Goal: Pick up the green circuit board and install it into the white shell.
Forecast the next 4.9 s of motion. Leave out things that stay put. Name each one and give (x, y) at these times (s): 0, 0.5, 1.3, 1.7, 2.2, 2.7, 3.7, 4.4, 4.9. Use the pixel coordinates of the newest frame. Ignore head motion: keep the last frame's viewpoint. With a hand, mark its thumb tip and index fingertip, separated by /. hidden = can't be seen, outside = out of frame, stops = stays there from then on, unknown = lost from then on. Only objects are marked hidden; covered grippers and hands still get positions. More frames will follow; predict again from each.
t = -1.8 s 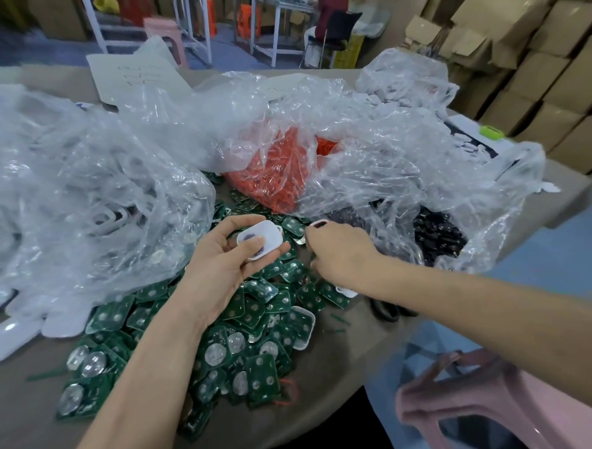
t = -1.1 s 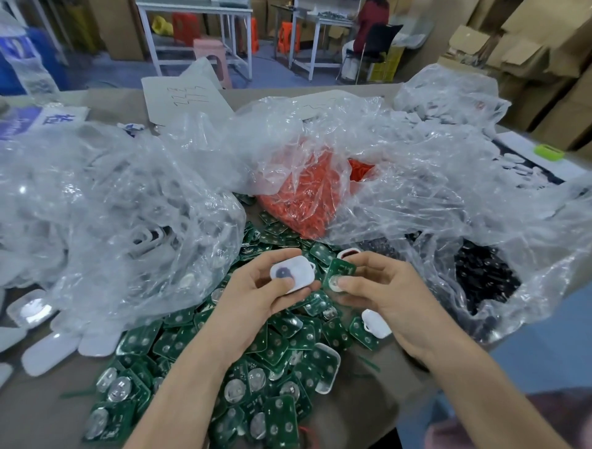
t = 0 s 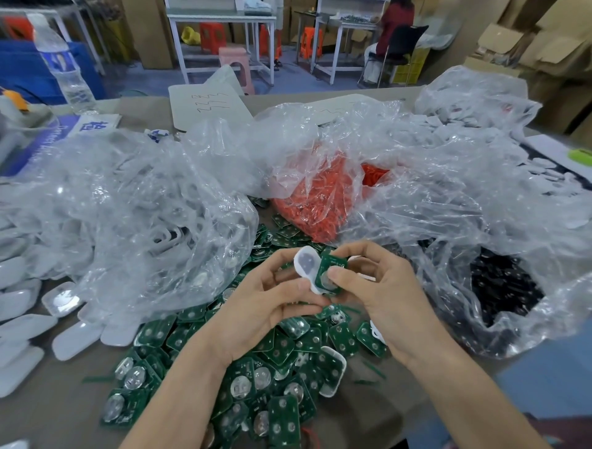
white shell with red-ringed black face: (308, 265) (312, 278) (317, 280) (316, 279) (317, 280) (317, 284) (309, 283) stops
green circuit board: (330, 273) (321, 258) (321, 267) (320, 271) (319, 271) (318, 279) (310, 278) (310, 275) (311, 273)
left hand: (311, 283)/(318, 259) (308, 272)/(331, 272) (310, 273)/(334, 278) (310, 271)/(334, 274) (311, 271)/(334, 273) (308, 282)/(329, 256) (313, 286)/(323, 269) (310, 281)/(321, 257) (311, 281)/(320, 249)
right hand: (323, 272)/(328, 261) (324, 249)/(325, 245) (320, 254)/(320, 252) (319, 256)/(318, 252) (320, 255)/(319, 255) (313, 266)/(315, 245) (314, 290)/(306, 261) (307, 284)/(308, 252) (306, 278)/(308, 244)

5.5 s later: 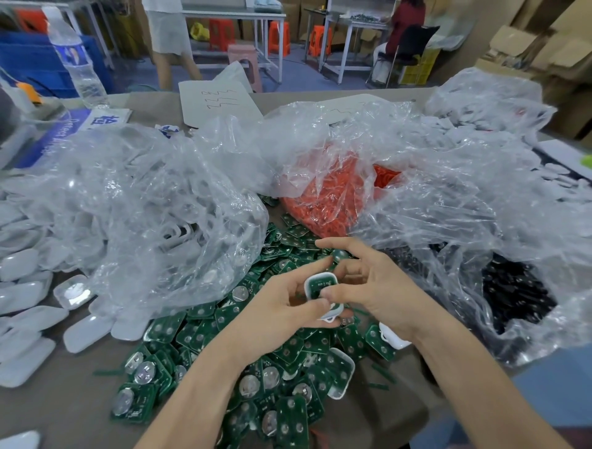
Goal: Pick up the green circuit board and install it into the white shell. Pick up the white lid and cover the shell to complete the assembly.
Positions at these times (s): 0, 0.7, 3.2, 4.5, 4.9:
white shell with red-ringed black face: (323, 295) (321, 283) hidden hidden (293, 259)
green circuit board: (322, 290) (321, 282) hidden hidden (291, 254)
left hand: (330, 302)/(341, 260) (324, 285)/(326, 282) unknown
right hand: (321, 297)/(312, 245) (333, 274)/(322, 266) (75, 297)/(85, 295) (334, 257)/(328, 236) (340, 262)/(333, 242)

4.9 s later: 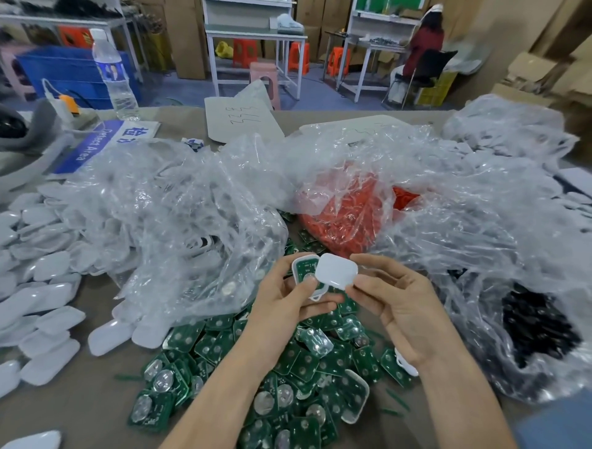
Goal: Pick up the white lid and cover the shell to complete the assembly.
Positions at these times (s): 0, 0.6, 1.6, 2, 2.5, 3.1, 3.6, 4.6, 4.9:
white shell with red-ringed black face: (308, 277) (313, 283) (329, 289) (333, 290) (329, 284) (332, 288) (333, 290) (338, 290) (340, 291)
green circuit board: (306, 272) (313, 278) (329, 286) hidden hidden hidden hidden hidden hidden
white plastic lid: (336, 271) (344, 278) (344, 276) (338, 285) (331, 279) (333, 285) (334, 287) (340, 286) (341, 290)
left hand: (319, 280)/(320, 263) (326, 279)/(327, 266) (324, 276)/(346, 267) (325, 275)/(353, 280) (316, 269)/(347, 272) (337, 294)/(351, 278) (337, 300)/(332, 282) (340, 301)/(348, 278) (332, 289)/(337, 293)
right hand: (357, 285)/(351, 264) (361, 279)/(349, 265) (338, 295)/(328, 244) (332, 307)/(318, 253) (331, 298)/(318, 251) (333, 310)/(324, 260) (348, 287)/(339, 285) (344, 281)/(339, 275) (344, 283)/(337, 276)

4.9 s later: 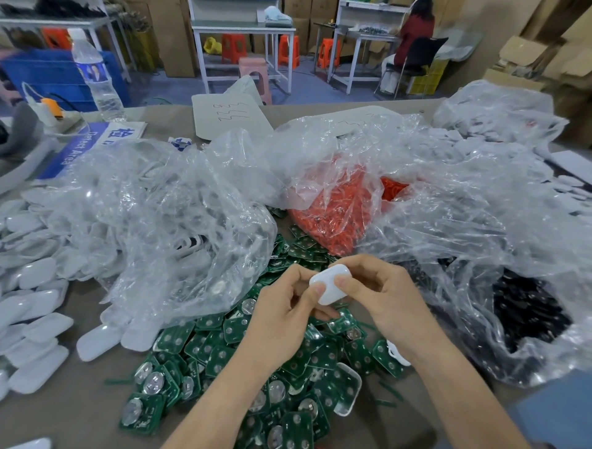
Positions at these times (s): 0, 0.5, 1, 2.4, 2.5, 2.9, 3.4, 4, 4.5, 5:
left hand: (321, 283)/(327, 287) (324, 279)/(328, 280) (330, 280)/(331, 276) (323, 277)/(334, 274) (320, 277)/(331, 279) (331, 280)/(339, 289) (327, 281)/(331, 300) (331, 295)/(332, 299) (329, 296)/(327, 302) (324, 276)/(327, 291)
right hand: (333, 277)/(326, 270) (329, 277)/(327, 272) (324, 272)/(327, 268) (348, 272)/(334, 269) (344, 273)/(335, 273) (334, 288)/(331, 286) (337, 282)/(332, 289) (335, 283)/(335, 283) (331, 287)/(336, 292) (327, 298)/(317, 292)

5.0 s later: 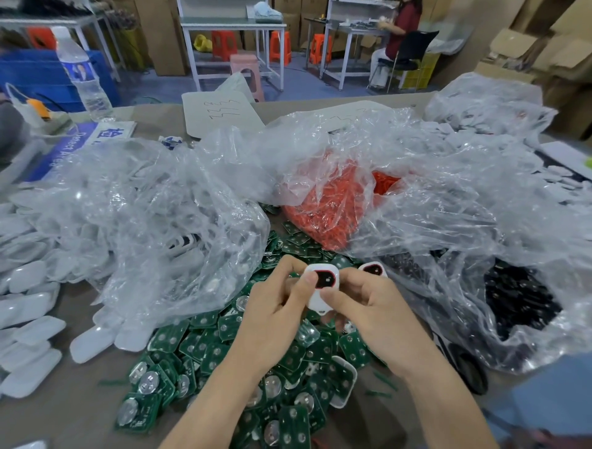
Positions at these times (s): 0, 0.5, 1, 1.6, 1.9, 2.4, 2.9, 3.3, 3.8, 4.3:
white shell with red-ringed black face: (321, 287) (311, 291) (309, 289) (314, 300) (314, 302) (322, 276) (334, 286) (326, 285) (320, 299) (356, 378)
white plastic lid: hidden hidden hidden hidden hidden hidden (335, 283) (327, 283) (321, 298) (356, 377)
left hand: (315, 270)/(318, 285) (313, 272)/(306, 296) (307, 268)/(300, 293) (314, 280)/(323, 296) (314, 288)/(323, 303) (312, 271)/(322, 285) (328, 291)/(331, 267) (316, 284)/(327, 276) (318, 271)/(332, 284) (356, 324)/(378, 408)
right hand: (319, 292)/(309, 286) (306, 300)/(296, 292) (301, 304)/(293, 296) (312, 289)/(307, 305) (313, 293)/(302, 304) (324, 278)/(314, 278) (338, 286)/(336, 263) (326, 286)/(330, 282) (311, 288)/(320, 311) (351, 362)/(329, 389)

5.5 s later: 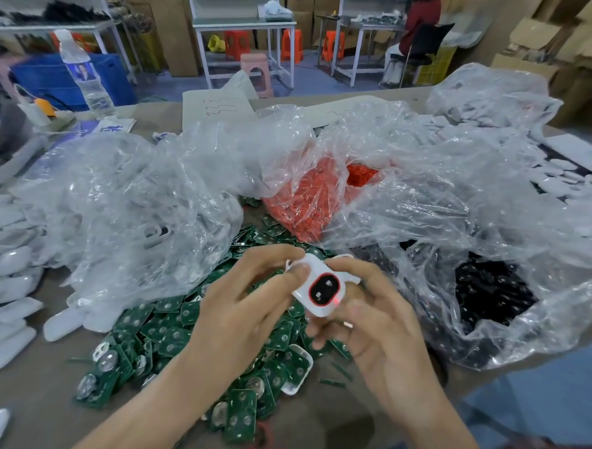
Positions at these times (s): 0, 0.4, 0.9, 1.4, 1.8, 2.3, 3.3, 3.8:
white shell with red-ringed black face: (317, 285) (314, 310) (311, 323) (77, 359) (37, 370) (108, 339) (117, 339) (139, 319)
left hand: (309, 283)/(321, 267) (303, 293)/(311, 287) (301, 311)/(310, 319) (78, 365)/(87, 361) (36, 370)/(28, 387) (97, 338)/(110, 295) (106, 335)/(125, 294) (139, 344)/(131, 293)
right hand: (329, 312)/(321, 270) (317, 317)/(312, 306) (306, 327)/(311, 324) (69, 359)/(74, 362) (39, 374)/(33, 375) (94, 336)/(73, 337) (111, 331)/(97, 345) (130, 312)/(133, 308)

